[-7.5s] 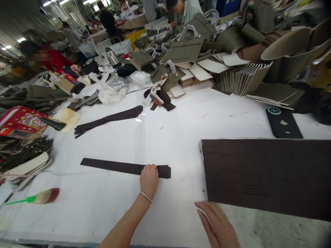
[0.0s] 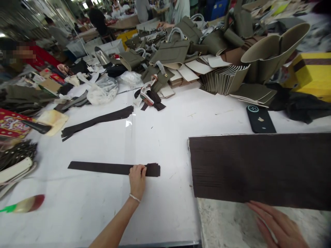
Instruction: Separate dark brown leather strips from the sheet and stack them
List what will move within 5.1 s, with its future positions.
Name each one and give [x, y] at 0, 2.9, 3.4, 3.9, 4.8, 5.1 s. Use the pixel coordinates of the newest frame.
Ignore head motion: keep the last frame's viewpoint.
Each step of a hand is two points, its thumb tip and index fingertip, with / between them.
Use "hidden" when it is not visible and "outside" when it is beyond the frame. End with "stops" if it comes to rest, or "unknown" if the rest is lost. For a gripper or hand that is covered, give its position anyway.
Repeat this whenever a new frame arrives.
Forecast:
dark brown leather strip: [114, 168] [295, 205] [307, 206] [293, 206] [310, 209] [314, 208]
left hand: [146, 168]/[147, 170] [206, 192]/[198, 198] [203, 191]/[198, 196] [256, 227]/[269, 216] [284, 238]/[294, 217] [282, 234]/[291, 216]

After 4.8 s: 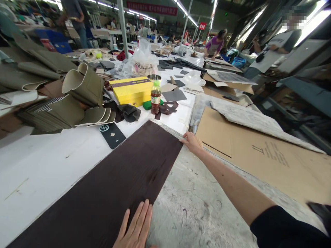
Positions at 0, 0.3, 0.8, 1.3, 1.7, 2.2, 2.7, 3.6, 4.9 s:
dark brown leather strip: [153, 192] [150, 193] [147, 197] stops
left hand: [156, 243]/[152, 210] [155, 239]/[151, 210] [159, 241]/[151, 209] [159, 245]/[151, 209] [156, 244]/[151, 209] [153, 218]/[151, 197] [150, 218]/[150, 197] unknown
right hand: [181, 139]/[184, 138] [180, 150]/[177, 145] [178, 160]/[174, 150] [179, 158]/[175, 148] [166, 180]/[157, 170] [159, 194]/[148, 183] [159, 195]/[148, 183] outside unknown

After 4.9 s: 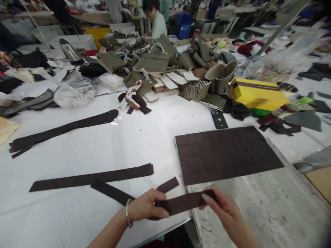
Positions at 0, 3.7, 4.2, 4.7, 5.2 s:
dark brown leather strip: [173, 205] [244, 172] [237, 175] [243, 174] [240, 174]
left hand: [171, 215]/[166, 214] [192, 178]/[187, 184] [219, 185]/[223, 177] [244, 197]/[246, 181] [242, 196]/[243, 181]

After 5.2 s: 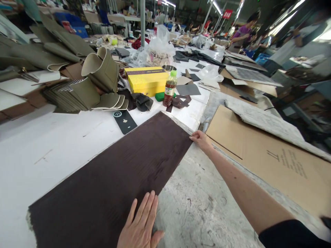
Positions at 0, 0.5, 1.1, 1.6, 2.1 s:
right hand: [190, 137]/[193, 136] [200, 134]/[197, 132] [188, 150]/[186, 138] [182, 169]/[177, 153] [168, 210]/[158, 186]

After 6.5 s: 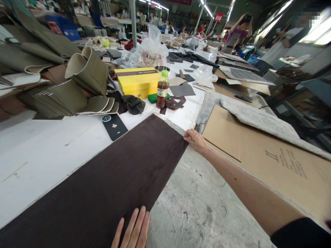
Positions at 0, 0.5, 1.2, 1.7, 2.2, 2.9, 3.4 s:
dark brown leather strip: [147, 205] [147, 204] [141, 212] stops
right hand: [186, 138]/[185, 137] [193, 141]/[186, 138] [187, 163]/[180, 156] [172, 221]/[163, 209] outside unknown

